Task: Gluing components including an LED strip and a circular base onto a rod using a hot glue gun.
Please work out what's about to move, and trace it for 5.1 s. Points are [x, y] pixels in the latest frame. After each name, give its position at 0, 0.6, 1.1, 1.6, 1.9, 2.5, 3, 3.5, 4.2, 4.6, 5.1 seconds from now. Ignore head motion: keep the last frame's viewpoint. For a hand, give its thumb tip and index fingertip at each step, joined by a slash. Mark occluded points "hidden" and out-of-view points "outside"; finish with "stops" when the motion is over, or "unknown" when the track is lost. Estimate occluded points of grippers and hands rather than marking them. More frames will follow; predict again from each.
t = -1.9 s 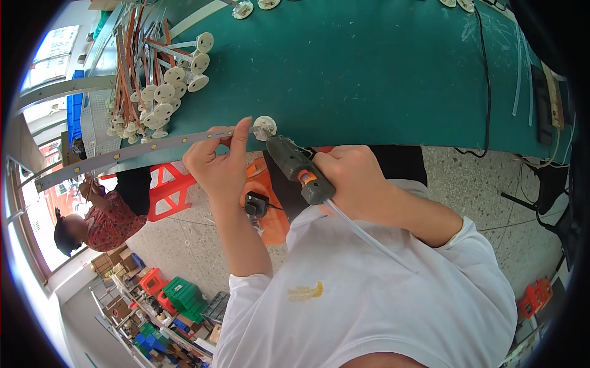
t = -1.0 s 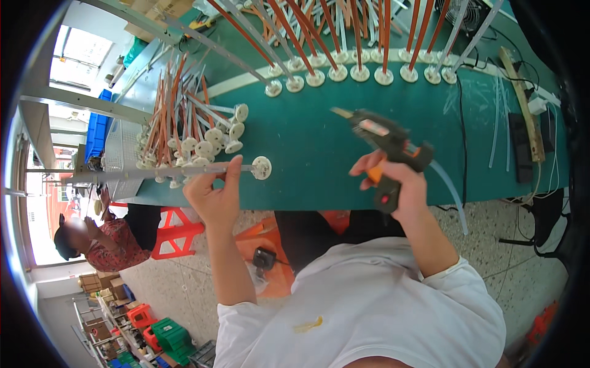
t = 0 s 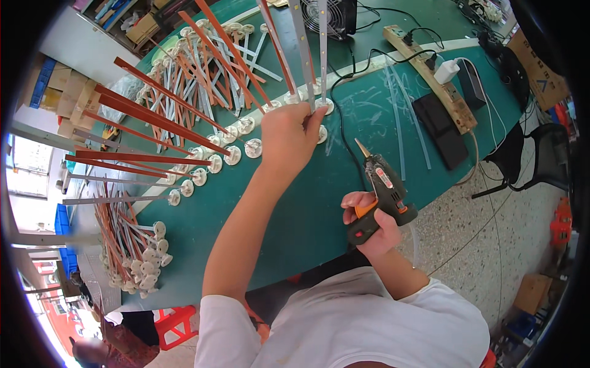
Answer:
dark green hot glue gun: [384, 189] [386, 179] [392, 174] [389, 169] [387, 168] [384, 170] [276, 280] [243, 306] [234, 298] stops
LED strip with round white base: [303, 51] [104, 247] [110, 169] [123, 162] [123, 162] [123, 162] hidden hidden hidden hidden hidden
LED strip with round white base: hidden hidden hidden hidden hidden [134, 241] [134, 272] [162, 312] [152, 297] [147, 288] [148, 291]
left hand: [325, 110]/[305, 125] [133, 227]/[137, 235] [147, 172]/[148, 182] [140, 191]/[135, 191] [142, 228]/[137, 234] [140, 229]/[144, 236] [175, 284]/[171, 280] [186, 292]/[171, 290] [191, 280]/[185, 278] stops
right hand: [379, 213]/[360, 204] [387, 200]/[370, 191] [393, 193]/[378, 186] [393, 186]/[377, 180] [389, 185]/[372, 181] [387, 184]/[372, 182] [282, 295]/[278, 287] [257, 315]/[253, 307] [246, 309]/[247, 300] stops

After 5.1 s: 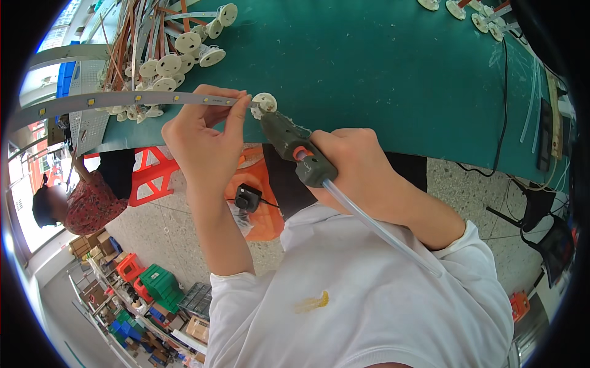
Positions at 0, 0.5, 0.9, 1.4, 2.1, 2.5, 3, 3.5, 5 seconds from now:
dark green hot glue gun: [296, 148] [301, 145] [301, 147] [296, 147] [300, 144] [298, 142] [300, 141] [304, 139] [306, 129]
LED strip with round white base: [152, 98] [150, 98] [149, 100] [148, 104] [146, 102] [143, 104] [148, 127] [150, 123] [141, 79]
left hand: [243, 95]/[237, 95] [243, 96]/[236, 96] [245, 96]/[236, 97] [244, 97]/[235, 97] [247, 96]/[242, 92] [244, 90]/[232, 95] [233, 96]/[230, 99] [242, 94]/[241, 90] [242, 85]/[242, 84]
right hand: [309, 168]/[319, 160] [313, 166]/[323, 160] [313, 166]/[323, 160] [310, 166]/[319, 160] [313, 164]/[323, 159] [309, 167]/[323, 158] [311, 162]/[323, 158] [310, 159]/[322, 157] [307, 146]/[323, 149]

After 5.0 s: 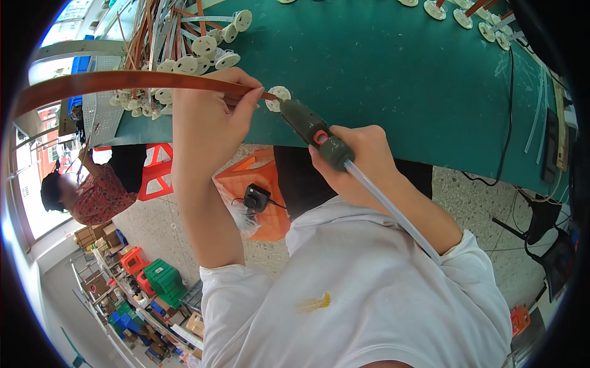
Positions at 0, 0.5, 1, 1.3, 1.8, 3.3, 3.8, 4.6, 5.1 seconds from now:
dark green hot glue gun: [314, 133] [311, 128] [313, 133] [315, 130] [486, 106] [469, 93] [468, 79] [463, 86] [465, 94]
LED strip with round white base: [159, 80] [162, 81] [162, 82] [160, 82] [121, 6] hidden hidden outside outside
left hand: [254, 90]/[255, 89] [253, 89]/[252, 88] [252, 90]/[251, 89] [252, 88]/[249, 89] outside [414, 247]/[421, 239] unknown
right hand: [315, 150]/[330, 153] [312, 147]/[326, 151] [317, 155]/[325, 154] [319, 151]/[330, 150] [471, 113]/[459, 104] [457, 101]/[450, 94] [454, 87]/[448, 82] [452, 103]/[447, 99] [452, 109]/[448, 105]

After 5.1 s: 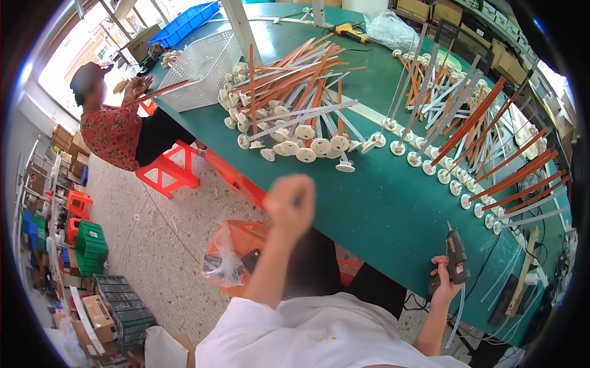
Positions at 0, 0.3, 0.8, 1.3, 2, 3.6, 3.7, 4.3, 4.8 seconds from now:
dark green hot glue gun: [455, 256] [452, 252] [452, 246] [453, 246] [450, 250] [392, 248] [389, 246] [366, 247] [363, 248]
LED strip with round white base: [301, 118] [301, 118] [301, 118] [299, 115] [258, 152] [328, 185] [329, 187] [321, 195] [324, 192]
left hand: [307, 186]/[308, 182] [251, 143]/[247, 126] [253, 139]/[252, 130] [249, 140]/[247, 131] [319, 181]/[324, 178] [332, 203]/[336, 194] [333, 204]/[336, 194] [332, 211]/[336, 207] [332, 211]/[335, 210]
right hand: [443, 263]/[441, 260] [440, 260]/[439, 256] [439, 254]/[436, 250] [442, 254]/[440, 248] [439, 259]/[437, 255] [383, 266]/[380, 265] [378, 264]/[375, 263] [360, 263]/[363, 262] [358, 264]/[357, 259]

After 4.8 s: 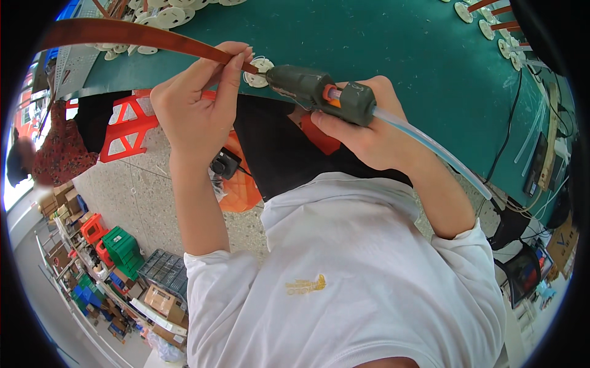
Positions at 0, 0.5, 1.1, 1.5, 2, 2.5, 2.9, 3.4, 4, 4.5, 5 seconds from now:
LED strip with round white base: [152, 36] [152, 39] [151, 35] [137, 47] [128, 49] [126, 55] [131, 39] [127, 32] [125, 35] [131, 19] [133, 22]
left hand: [236, 56]/[240, 52] [235, 55]/[241, 49] [234, 54]/[238, 47] [234, 54]/[238, 46] [232, 44]/[237, 38] [227, 46]/[233, 38] [223, 43]/[226, 37] [229, 41]/[223, 38] [235, 42]/[224, 47] [242, 37]/[228, 45] [238, 31]/[224, 42]

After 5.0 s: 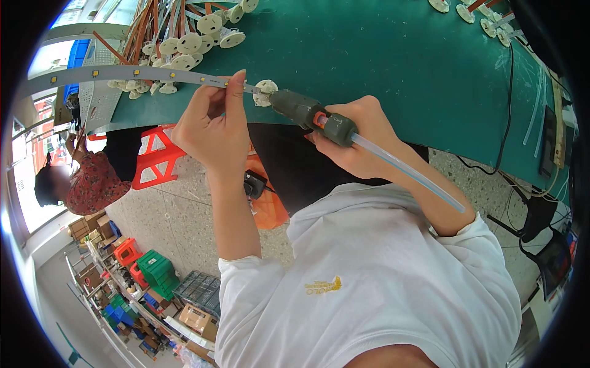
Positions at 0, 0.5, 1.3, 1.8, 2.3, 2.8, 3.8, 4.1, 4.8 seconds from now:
dark green hot glue gun: [312, 114] [312, 114] [312, 118] [312, 116] [312, 119] [317, 118] [316, 108] [322, 102] [500, 111]
LED strip with round white base: [152, 74] [150, 79] [152, 69] [151, 77] [150, 76] [150, 84] [149, 106] [159, 121] outside
left hand: [240, 72]/[231, 83] [235, 72]/[228, 80] [235, 69]/[227, 78] [236, 71]/[228, 82] [235, 70]/[227, 79] [234, 70]/[226, 80] [249, 72]/[241, 78] [255, 80]/[247, 82] outside
right hand: [319, 136]/[322, 132] [319, 138]/[327, 133] [321, 140]/[328, 136] [319, 138]/[331, 135] [319, 139]/[334, 138] [320, 141]/[332, 137] [322, 130]/[333, 127] [324, 126]/[334, 123] [486, 135]/[479, 99]

